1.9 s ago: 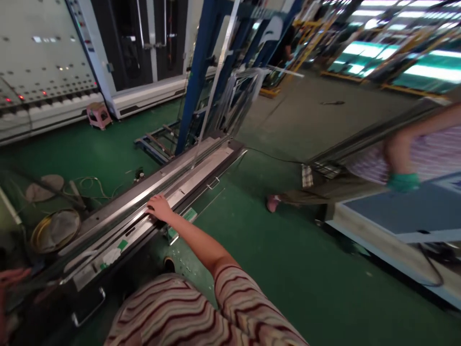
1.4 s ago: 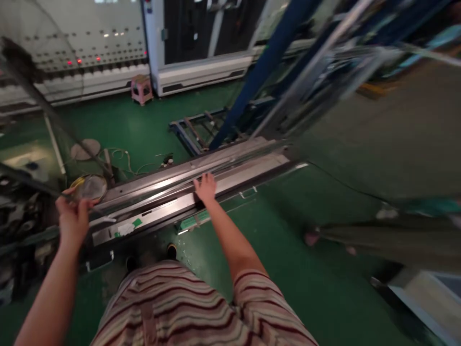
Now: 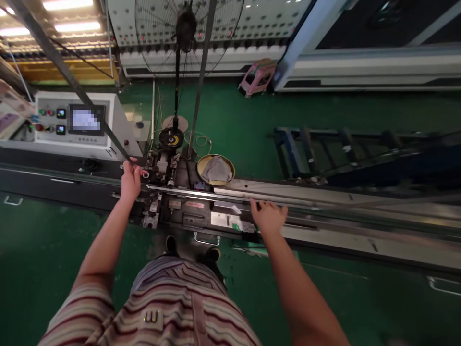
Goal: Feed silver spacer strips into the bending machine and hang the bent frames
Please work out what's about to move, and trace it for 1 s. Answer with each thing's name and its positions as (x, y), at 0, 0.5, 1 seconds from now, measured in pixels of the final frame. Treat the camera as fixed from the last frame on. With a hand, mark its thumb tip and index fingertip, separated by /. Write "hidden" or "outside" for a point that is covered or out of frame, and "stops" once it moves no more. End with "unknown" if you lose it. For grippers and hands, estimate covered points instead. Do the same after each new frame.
large bent silver spacer frame: (198, 195) (186, 191) hidden
right hand: (251, 201)/(260, 207) (269, 193)/(287, 190) unknown

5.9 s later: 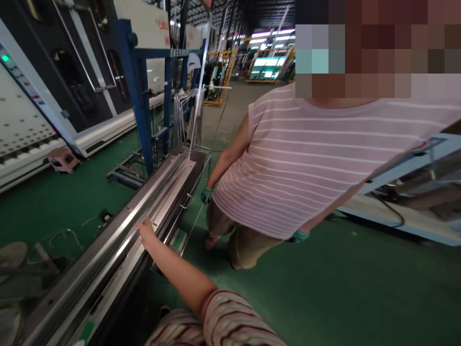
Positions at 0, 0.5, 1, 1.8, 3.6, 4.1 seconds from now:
large bent silver spacer frame: hidden hidden (131, 237) (88, 291) (65, 298) outside

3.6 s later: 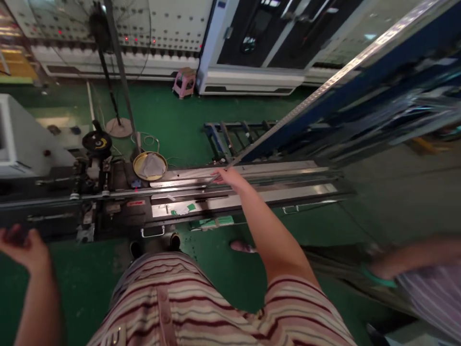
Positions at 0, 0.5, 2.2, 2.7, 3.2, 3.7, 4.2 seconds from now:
large bent silver spacer frame: (216, 179) (153, 194) (178, 180) (247, 183) (213, 185) (151, 191) (113, 196)
right hand: (215, 170)/(210, 175) (158, 185)/(155, 190) (219, 148)/(216, 141) unknown

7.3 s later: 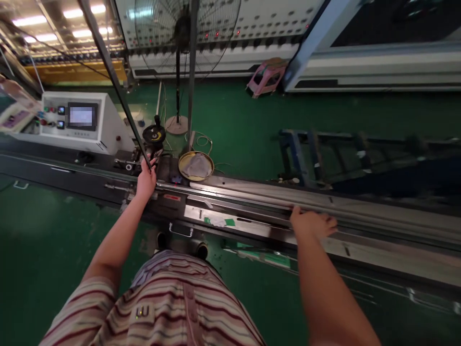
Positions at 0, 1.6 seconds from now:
left hand: (154, 170)/(148, 155) (107, 200)/(96, 193)
right hand: (298, 209)/(308, 212) (251, 178)/(245, 183)

